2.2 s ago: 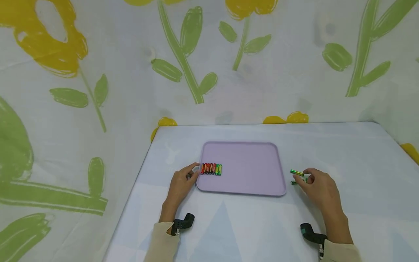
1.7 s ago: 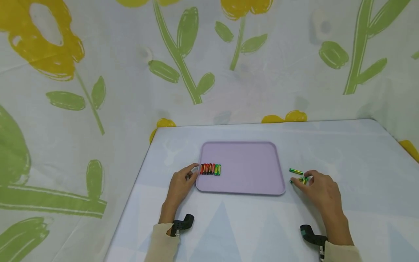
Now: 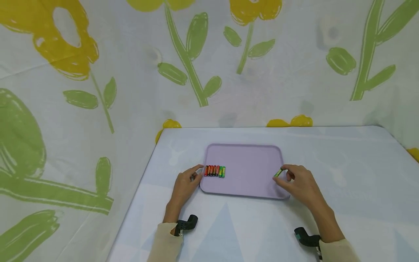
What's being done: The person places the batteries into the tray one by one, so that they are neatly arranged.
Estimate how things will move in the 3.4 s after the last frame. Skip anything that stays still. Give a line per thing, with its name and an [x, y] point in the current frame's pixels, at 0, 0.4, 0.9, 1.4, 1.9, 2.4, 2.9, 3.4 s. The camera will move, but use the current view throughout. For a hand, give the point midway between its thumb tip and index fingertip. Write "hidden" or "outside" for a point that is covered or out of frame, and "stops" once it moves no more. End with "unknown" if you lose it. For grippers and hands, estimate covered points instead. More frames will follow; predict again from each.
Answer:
green and yellow battery: [278, 174] [265, 169] [249, 166] [239, 167] [231, 168] [228, 170] stops
right hand: [277, 176] [264, 173] [249, 169] [237, 170] [230, 170] [226, 173] [226, 174] [233, 170]

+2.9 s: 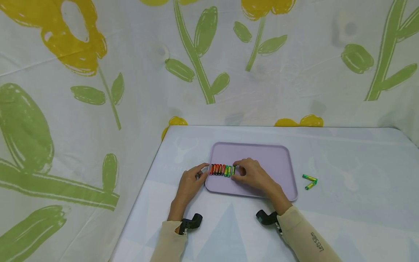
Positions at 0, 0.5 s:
right hand: [231, 174] [239, 170]

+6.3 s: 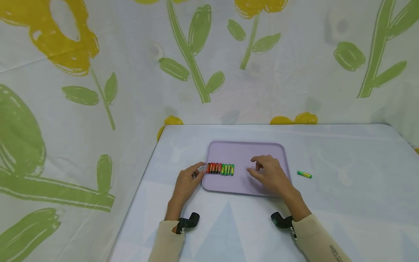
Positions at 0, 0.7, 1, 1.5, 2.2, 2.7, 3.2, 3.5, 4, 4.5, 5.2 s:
green and yellow battery: [304, 175] [304, 175] [304, 175] [304, 174] [304, 176] [303, 176] [298, 174] [282, 169] [258, 168] [243, 167] [235, 167]
right hand: [248, 167] [287, 169] [299, 172] [306, 177] [303, 177] [302, 177] [296, 176] [281, 172] [257, 172] [241, 171] [234, 171]

